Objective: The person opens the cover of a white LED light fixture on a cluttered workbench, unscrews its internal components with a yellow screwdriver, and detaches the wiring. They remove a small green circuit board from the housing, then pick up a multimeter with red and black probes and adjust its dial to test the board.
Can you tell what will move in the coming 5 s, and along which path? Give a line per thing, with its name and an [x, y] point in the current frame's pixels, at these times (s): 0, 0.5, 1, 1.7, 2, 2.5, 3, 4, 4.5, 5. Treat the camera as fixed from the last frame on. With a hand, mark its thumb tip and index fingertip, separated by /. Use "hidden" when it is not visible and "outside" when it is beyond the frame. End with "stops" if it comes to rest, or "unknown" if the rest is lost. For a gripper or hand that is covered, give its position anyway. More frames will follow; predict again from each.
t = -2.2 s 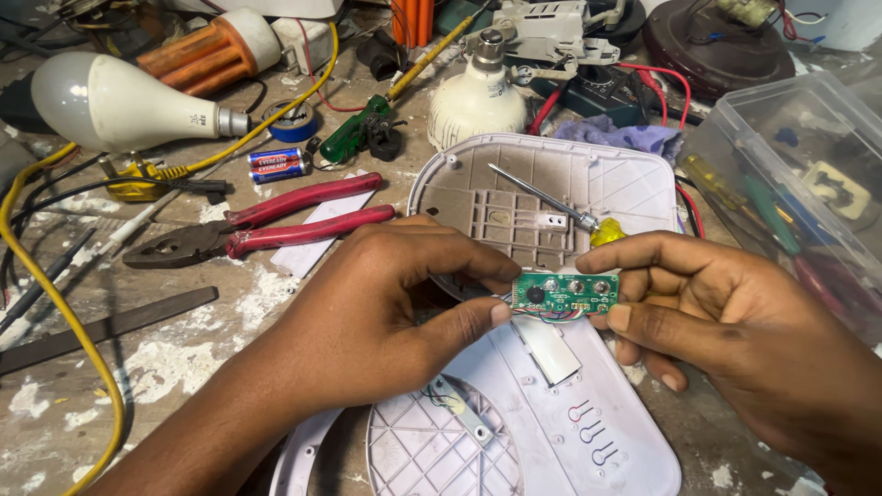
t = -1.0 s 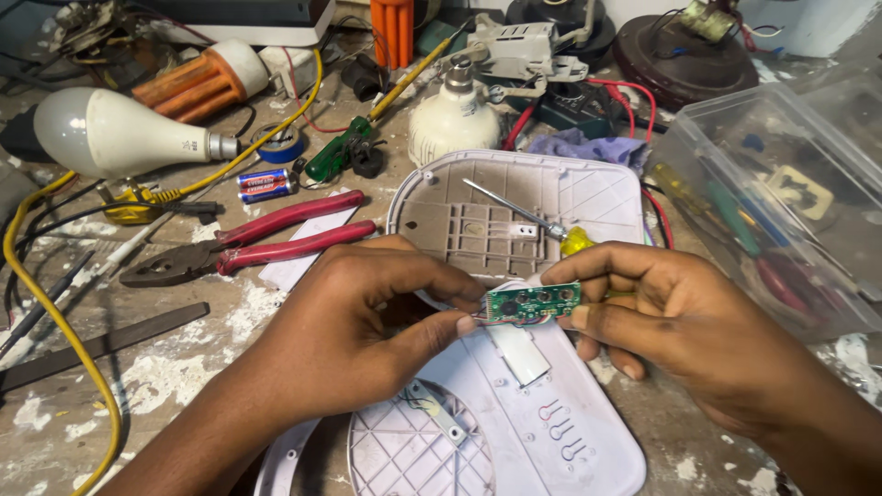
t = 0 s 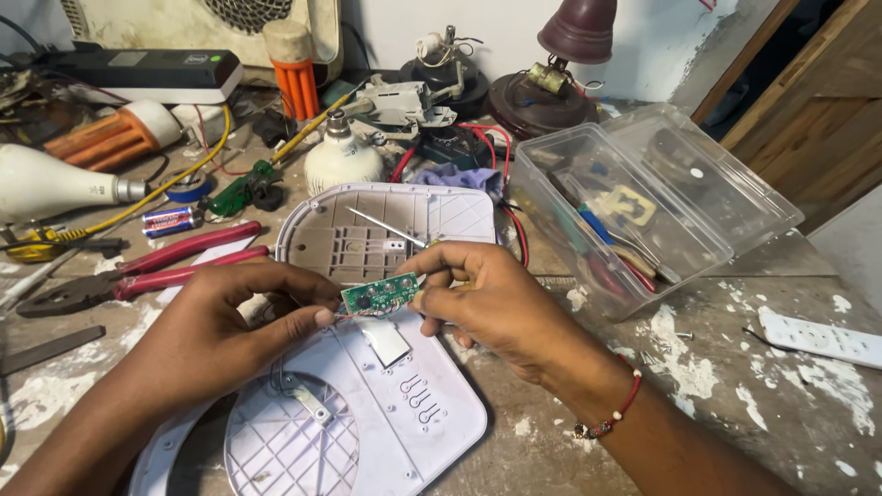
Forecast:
small green circuit board: [382, 295] [392, 301] [398, 335] [408, 367] [408, 367] [408, 367] hidden hidden hidden hidden
white plastic fixture cover with round opening: [338, 413] [338, 413] [359, 397] [379, 313] stops
white toy drone: [400, 105] [400, 105] [400, 105] [400, 105] [400, 105] [394, 102] [407, 86] [154, 63] [158, 100] [178, 106]
orange CFL bulb with cream base: [294, 72] [294, 72] [294, 72] [294, 72] [294, 72] [294, 72] [294, 72] [294, 72] [294, 72] [286, 89]
left hand: [324, 321]/[337, 303] [352, 320]/[355, 304] [342, 342]/[342, 327] [333, 249]/[334, 229] [324, 202]/[323, 192] [308, 181]/[293, 175] [257, 162]/[249, 149] [99, 121]/[102, 122] [137, 140]/[122, 127] [150, 150]/[123, 137]
right hand: [417, 304]/[401, 283] [422, 308]/[404, 285] [451, 355]/[414, 333] [452, 311]/[431, 291] [471, 202]/[467, 182] [423, 120]/[438, 75] [409, 91]/[412, 67] [189, 72]/[138, 28] [187, 112]/[140, 69] [242, 89]/[215, 47]

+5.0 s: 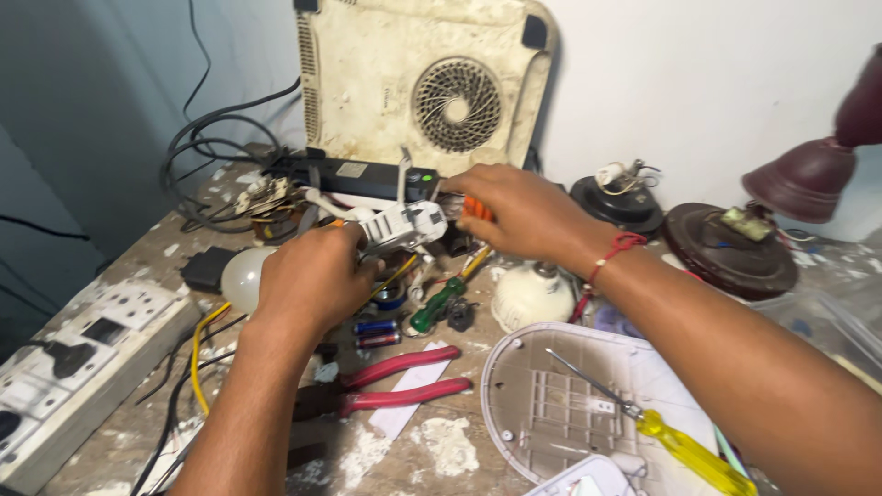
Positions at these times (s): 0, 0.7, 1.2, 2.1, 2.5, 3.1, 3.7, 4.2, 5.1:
teal multimeter with red and black probes: hidden [621, 266] [619, 258] [734, 121] [851, 25] [835, 84] outside outside outside
purple dotted cloth: [616, 321] [616, 321] [616, 321] [616, 321] [655, 313] [646, 322] [627, 322] [614, 322] [692, 265]
left hand: [376, 274]/[354, 257] [476, 312]/[465, 285] [477, 302]/[474, 247] [477, 309]/[475, 249] [480, 311]/[479, 245] [588, 331]/[575, 300] [688, 353]/[677, 326] [696, 301]/[674, 290] [825, 135]/[802, 130]
right hand: [464, 226]/[448, 188] [623, 292]/[629, 244] [617, 291]/[627, 232] [702, 174]/[757, 91] [803, 68]/[863, 49] [779, 146]/[878, 43] [815, 181]/outside [839, 247]/outside outside

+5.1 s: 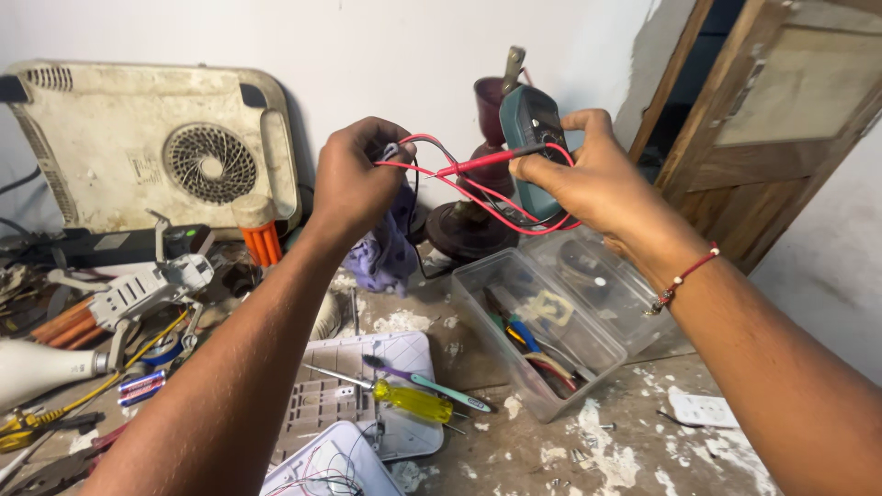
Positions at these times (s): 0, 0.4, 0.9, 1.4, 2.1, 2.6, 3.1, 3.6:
teal multimeter with red and black probes: [535, 149] [571, 153] [596, 189] [639, 200] [680, 164] [720, 168] [660, 222] [569, 270]
purple dotted cloth: [383, 251] [391, 316] [382, 349] [386, 341] [373, 305] [364, 281] stops
left hand: [409, 147]/[404, 145] [429, 180]/[407, 171] [458, 269]/[437, 232] [401, 337]/[398, 305] [425, 278]/[397, 239] [464, 363]/[479, 330] [464, 360]/[470, 345] [455, 356]/[444, 336]
right hand: [516, 165]/[562, 122] [548, 183]/[609, 122] [578, 197]/[621, 172] [630, 193]/[643, 188] [689, 150]/[682, 161] [737, 139]/[725, 143] [669, 198]/[653, 203] [562, 276]/[580, 248]

